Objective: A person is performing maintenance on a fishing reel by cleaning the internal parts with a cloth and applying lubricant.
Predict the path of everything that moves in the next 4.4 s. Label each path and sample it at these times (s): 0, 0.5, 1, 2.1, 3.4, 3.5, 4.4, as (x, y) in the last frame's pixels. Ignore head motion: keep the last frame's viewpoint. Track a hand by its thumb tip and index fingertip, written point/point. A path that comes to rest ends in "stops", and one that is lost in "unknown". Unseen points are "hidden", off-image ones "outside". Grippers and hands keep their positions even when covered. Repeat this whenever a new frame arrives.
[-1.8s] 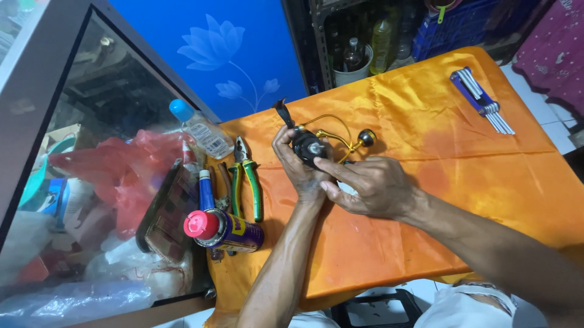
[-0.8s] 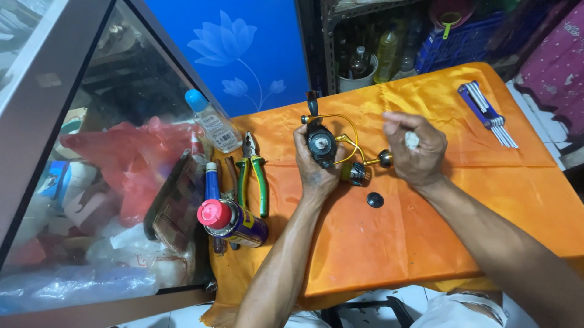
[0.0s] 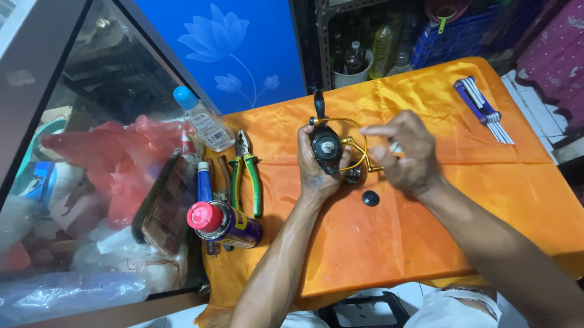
black and gold fishing reel: (327, 148) (331, 148) (329, 148) (329, 148) (336, 165) (336, 165) (288, 144)
small white cloth: (396, 148) (398, 153) (377, 143) (379, 145) (353, 134) (351, 135) hidden
left hand: (348, 149)/(321, 131) (350, 150)/(326, 129) (352, 156)/(324, 130) (350, 159)/(325, 131) (359, 157)/(331, 143) (358, 156)/(331, 143) (326, 137)/(293, 125)
right hand: (368, 147)/(364, 129) (365, 136)/(363, 125) (346, 162)/(337, 147) (347, 161)/(341, 152) (349, 136)/(349, 130) (347, 140)/(347, 133) (348, 150)/(344, 131)

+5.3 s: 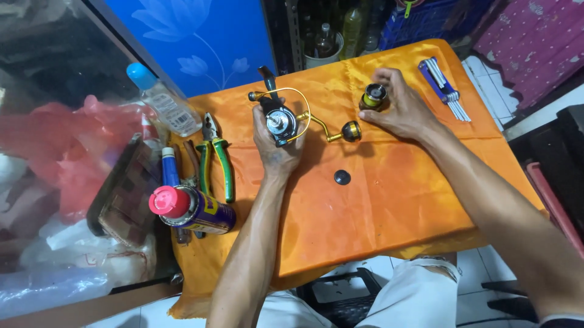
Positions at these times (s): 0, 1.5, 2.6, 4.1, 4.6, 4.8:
black and gold fishing reel: (280, 121) (312, 134) (316, 139) stops
left hand: (302, 123)/(281, 103) (328, 145)/(315, 119) (339, 152)/(320, 118) (343, 154)/(321, 120) (342, 154)/(319, 118) (341, 163)/(324, 116)
right hand: (360, 119)/(375, 74) (329, 138)/(326, 132) (334, 146)/(327, 142) stops

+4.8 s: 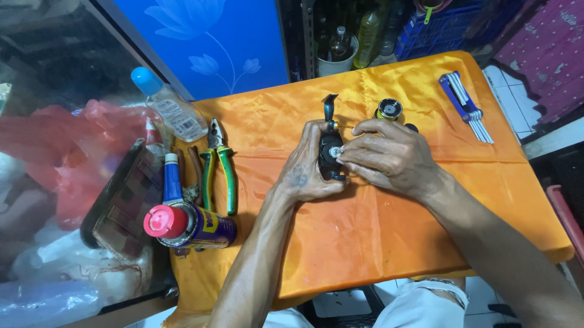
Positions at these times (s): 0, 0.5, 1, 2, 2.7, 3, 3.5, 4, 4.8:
left hand: (352, 181)/(337, 130) (331, 142)/(338, 135) (336, 143)/(339, 136) (335, 142)/(338, 136) (334, 142)/(339, 136) (331, 142)/(339, 137) (334, 149)/(340, 135) (335, 149)/(340, 134) (320, 137)/(318, 119)
right hand: (345, 163)/(341, 159) (345, 163)/(343, 158) (344, 163)/(341, 158) (346, 164)/(342, 159) (349, 165)/(345, 162) (349, 164)/(345, 162) (347, 160)/(344, 152) (345, 157)/(345, 148) (344, 160)/(343, 137)

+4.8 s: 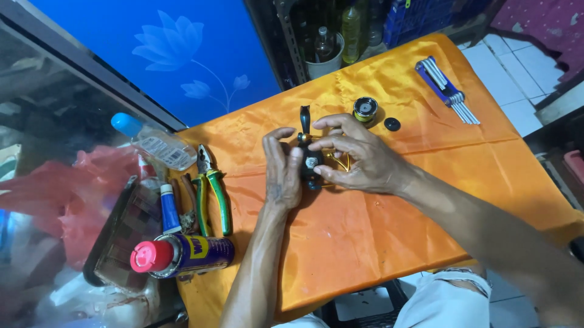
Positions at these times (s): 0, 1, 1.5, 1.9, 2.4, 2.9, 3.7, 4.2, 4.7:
left hand: (294, 149)/(293, 131) (295, 152)/(297, 150) (309, 164)/(308, 162) stops

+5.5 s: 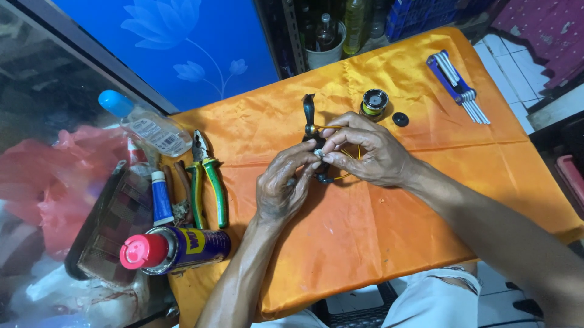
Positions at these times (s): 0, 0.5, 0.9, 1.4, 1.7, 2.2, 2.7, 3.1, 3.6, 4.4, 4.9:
small white cloth: hidden hidden (289, 180) (271, 169) (282, 176) hidden hidden hidden hidden hidden hidden
left hand: (316, 159)/(318, 159) (316, 160)/(317, 159) (316, 160)/(303, 151) (275, 148)/(272, 130) (297, 166)/(278, 127) (352, 177)/(295, 103) (340, 161)/(317, 124) (332, 162)/(311, 133) (335, 168)/(311, 132) (335, 170)/(311, 133) (332, 163)/(311, 133)
right hand: (325, 155)/(323, 148) (326, 156)/(324, 151) (328, 155)/(326, 154) (331, 147)/(330, 145) (332, 146)/(332, 146) (331, 148)/(331, 144) (337, 136)/(334, 140) (346, 114)/(348, 115) (357, 109)/(358, 105) (381, 117)/(380, 119) (380, 119)/(356, 110)

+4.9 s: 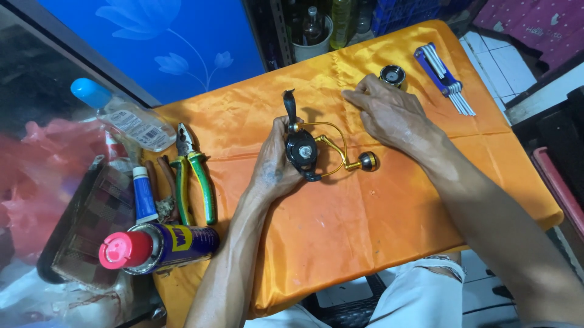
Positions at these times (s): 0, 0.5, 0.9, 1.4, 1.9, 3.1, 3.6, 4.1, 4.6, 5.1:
black and gold fishing reel: (303, 150) (302, 150) (296, 146) (301, 152) (299, 151) (293, 141) stops
left hand: (323, 156)/(301, 124) (325, 159)/(301, 125) (313, 158)/(296, 122) (322, 172)/(300, 127) (316, 159)/(299, 126) (308, 147)/(278, 124) (307, 147)/(277, 128) (311, 141)/(277, 128) stops
right hand: (370, 111)/(346, 102) (366, 109)/(346, 85) (356, 117)/(329, 103) (345, 122)/(333, 116) (329, 100)/(316, 74) (299, 156)/(303, 139) (303, 144)/(306, 135) (306, 140)/(308, 135) stops

